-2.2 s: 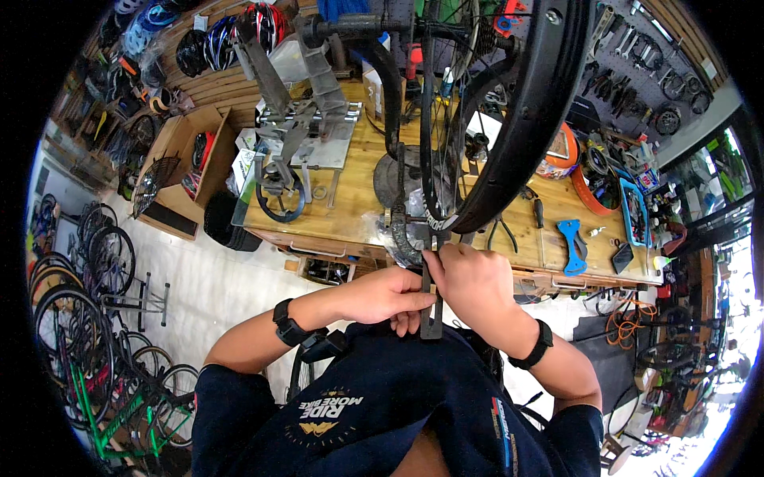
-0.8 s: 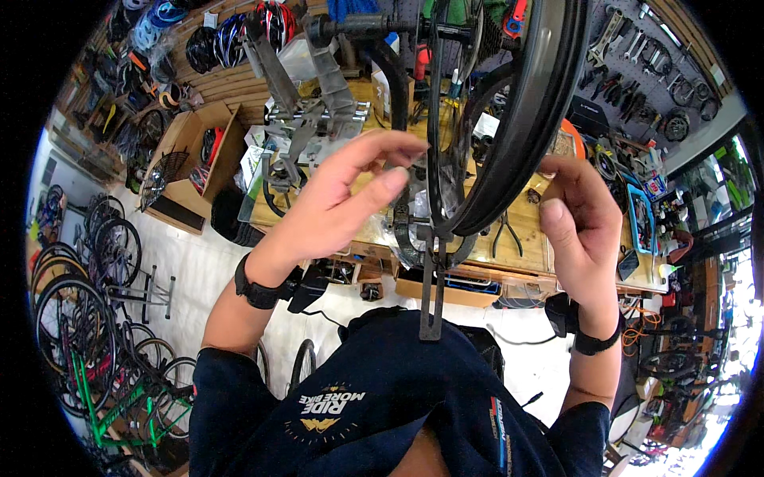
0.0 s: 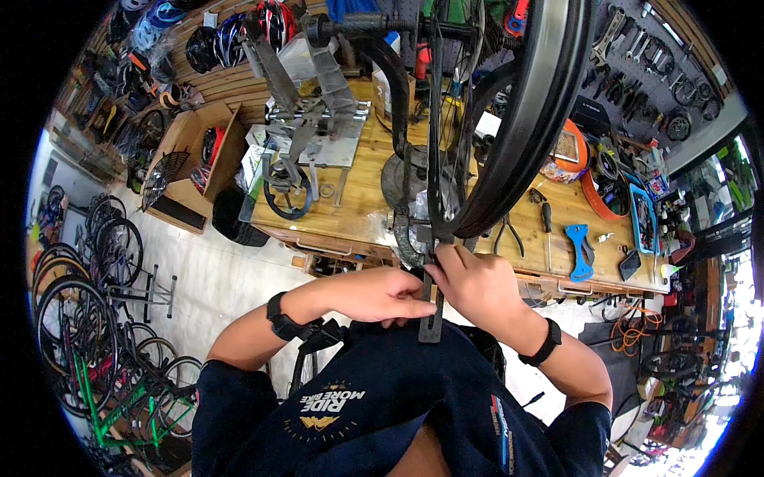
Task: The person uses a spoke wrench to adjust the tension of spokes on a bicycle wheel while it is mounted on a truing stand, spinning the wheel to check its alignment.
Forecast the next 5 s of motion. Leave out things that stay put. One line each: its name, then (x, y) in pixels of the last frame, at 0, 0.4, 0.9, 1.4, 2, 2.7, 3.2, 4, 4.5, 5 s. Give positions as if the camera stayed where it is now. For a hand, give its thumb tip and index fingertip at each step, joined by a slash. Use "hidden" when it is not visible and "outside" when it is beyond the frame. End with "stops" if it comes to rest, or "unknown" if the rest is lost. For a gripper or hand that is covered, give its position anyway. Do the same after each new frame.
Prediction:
black spoked bicycle wheel: (507, 89) (507, 89) (507, 89) (507, 89) (507, 89) (504, 84) (497, 74) (495, 55) (472, 60) (476, 61)
left hand: (433, 310)/(408, 317) (437, 301)/(423, 324) (436, 298)/(424, 320) (435, 299)/(421, 323) (435, 305)/(424, 319) stops
right hand: (436, 272)/(449, 263) (439, 272)/(441, 258) (458, 272)/(443, 259) (434, 271)/(456, 264) (428, 255)/(445, 266) (497, 171)/(529, 194) (537, 159)/(548, 168) (472, 241)/(475, 235) (529, 198)/(542, 161) (523, 215)/(518, 196)

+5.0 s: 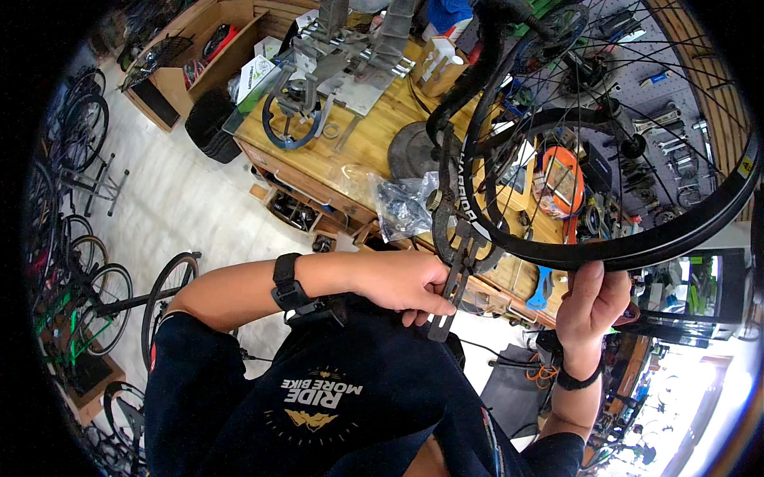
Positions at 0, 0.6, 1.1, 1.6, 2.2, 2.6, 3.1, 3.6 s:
black spoked bicycle wheel: (594, 107) (602, 112) (604, 120) (604, 120) (604, 120) (573, 113) (615, 136) (599, 142)
red spoke wrench: hidden hidden hidden hidden (586, 272) (553, 262) (533, 225) (500, 213)
left hand: (453, 313)/(431, 313) (444, 282)/(426, 276) (442, 223)/(437, 180) (447, 220)/(445, 186) (438, 209)/(431, 176) (499, 154)/(489, 142) (524, 188)/(515, 182) (522, 187)/(507, 148)
right hand: (587, 263)/(583, 242) (514, 255)/(518, 254) unknown

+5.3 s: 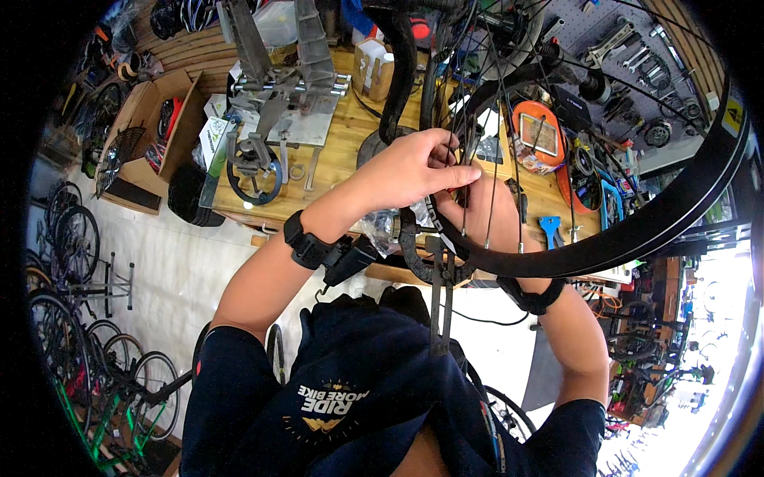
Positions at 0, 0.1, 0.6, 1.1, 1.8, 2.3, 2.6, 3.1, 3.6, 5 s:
black spoked bicycle wheel: (561, 101) (561, 99) (567, 95) (565, 94) (568, 111) (573, 114) stops
red spoke wrench: (460, 196) (458, 195) (460, 194) (462, 193) (458, 193) (439, 182) (443, 186) (448, 193) (454, 198) (458, 200)
left hand: (474, 174)/(458, 161) (473, 175)/(456, 160) (472, 175)/(460, 159) (472, 178)/(461, 158) (471, 174)/(456, 163) (429, 196)/(421, 174) (402, 223)/(391, 198) (411, 217)/(398, 186) (461, 184)/(436, 182) (455, 212)/(474, 207)
right hand: (442, 195)/(464, 180) (441, 194)/(462, 177) (444, 194)/(457, 163) (442, 199)/(449, 172) (444, 203)/(443, 190) (439, 200)/(432, 199) (439, 196)/(440, 184) (447, 200)/(448, 198) (452, 206)/(444, 196) (526, 270)/(526, 261)

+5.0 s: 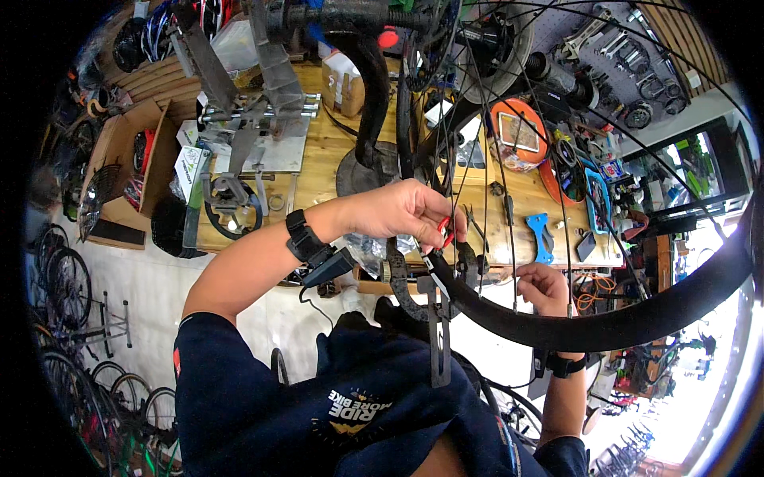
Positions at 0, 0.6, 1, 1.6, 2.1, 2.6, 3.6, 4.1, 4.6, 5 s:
black spoked bicycle wheel: (561, 125) (561, 125) (561, 125) (561, 125) (561, 125) (561, 125) (541, 122) (544, 119) (543, 118) (547, 112)
red spoke wrench: (445, 231) (441, 221) (426, 211) (427, 206) (427, 208) (428, 211) (457, 233) (457, 227) (447, 223) (445, 221)
left hand: (443, 246)/(462, 236) (456, 244)/(434, 231) (445, 229)/(430, 215) (439, 226)/(432, 221) (433, 218)/(432, 208) (432, 218)/(431, 199) (462, 207)/(429, 161) (454, 188)/(435, 169) stops
right hand: (518, 284)/(517, 275) (512, 294)/(510, 282) (505, 298)/(502, 286) (496, 307)/(495, 297) (488, 246)/(487, 228) (441, 213)/(439, 209) (453, 230)/(444, 216) (448, 237)/(445, 222) (438, 238)/(453, 227) (431, 234)/(449, 224)

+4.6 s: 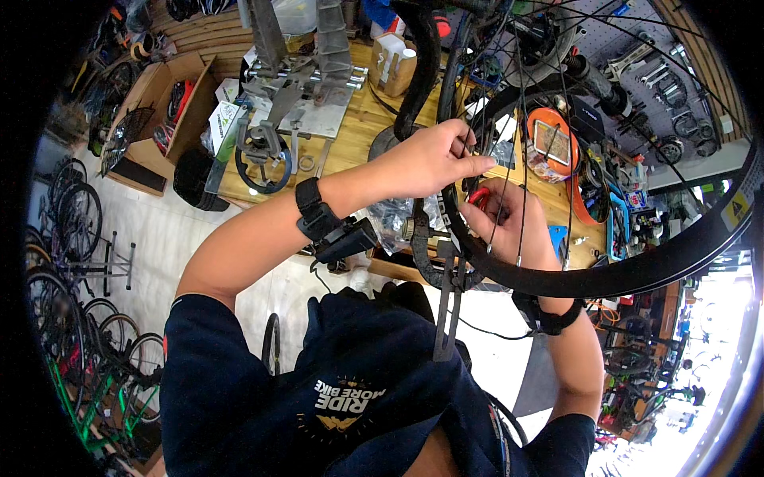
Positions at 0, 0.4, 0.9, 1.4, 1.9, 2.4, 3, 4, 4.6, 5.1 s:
black spoked bicycle wheel: (579, 107) (583, 102) (586, 96) (603, 125) (603, 125) (603, 125) (603, 125) (599, 111) (590, 104) (596, 103)
red spoke wrench: (476, 197) (473, 197) (473, 206) (471, 203) (472, 204) (471, 206) (475, 198) (472, 208) (481, 217) (540, 217)
left hand: (485, 165)/(470, 150) (487, 167)/(470, 150) (484, 166)/(470, 147) (488, 203)/(445, 199) (484, 208)/(459, 207) (473, 212)/(491, 207) (485, 211)/(443, 207) (473, 177)/(462, 162) (483, 167)/(462, 130) (484, 169)/(463, 131)
right hand: (465, 209)/(480, 203) (459, 206)/(477, 201) (469, 207)/(464, 193) (474, 210)/(469, 189) (512, 212)/(510, 201) (540, 232)/(539, 225) (515, 223)/(515, 215) (476, 198)/(482, 196) (485, 208)/(492, 205) (543, 199)/(540, 193)

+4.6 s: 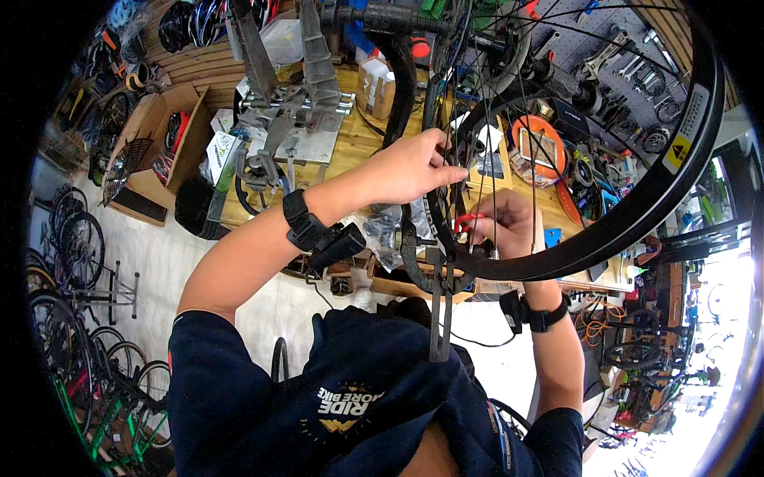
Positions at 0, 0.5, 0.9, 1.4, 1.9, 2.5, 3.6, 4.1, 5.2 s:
black spoked bicycle wheel: (555, 105) (560, 103) (557, 111) (564, 108) (567, 115) (547, 195) stops
red spoke wrench: (467, 224) (523, 218) (487, 229) (476, 221) (473, 223) (475, 227) (464, 217) (457, 204) (467, 213)
left hand: (464, 178)/(443, 145) (465, 179)/(444, 146) (463, 192)/(451, 167) (469, 201)/(463, 199) (475, 190)/(460, 187) (490, 225)/(461, 215) (498, 219)/(466, 219) (475, 206)/(454, 211) (479, 207)/(482, 208)
right hand: (470, 215)/(476, 212) (523, 200)/(520, 195) (484, 224)/(479, 208) (462, 227)/(467, 224) (468, 224)/(465, 199) (513, 222)/(517, 207) (529, 263)/(530, 261) (519, 267)/(520, 265) (522, 284)/(524, 280)

